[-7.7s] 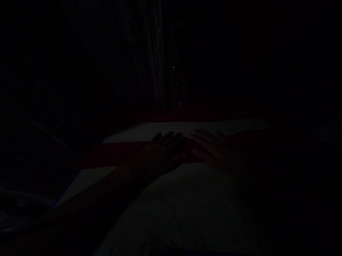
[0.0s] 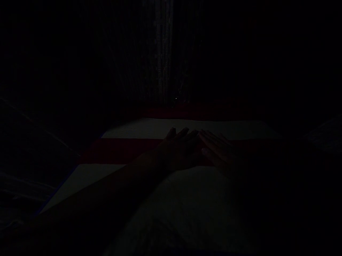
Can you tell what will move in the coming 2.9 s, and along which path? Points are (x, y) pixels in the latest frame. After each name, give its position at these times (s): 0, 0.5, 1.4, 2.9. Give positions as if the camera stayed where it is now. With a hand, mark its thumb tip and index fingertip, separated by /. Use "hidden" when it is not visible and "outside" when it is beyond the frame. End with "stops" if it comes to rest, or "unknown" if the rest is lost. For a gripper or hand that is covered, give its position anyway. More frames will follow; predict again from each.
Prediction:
right hand: (204, 152)/(198, 135) (207, 150)/(201, 135) (204, 145)/(200, 133) (203, 149)/(199, 136)

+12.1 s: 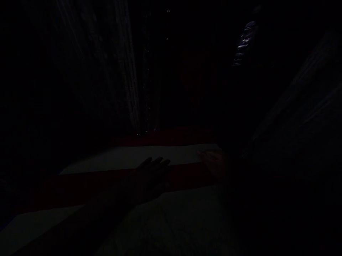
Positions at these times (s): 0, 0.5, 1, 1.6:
left hand: (170, 186)/(175, 168) (172, 188)/(174, 166) (140, 186)/(145, 166) (183, 178)/(181, 159)
right hand: (197, 150)/(211, 163) (180, 163)/(187, 171) (178, 166)/(186, 174) (177, 167)/(186, 175)

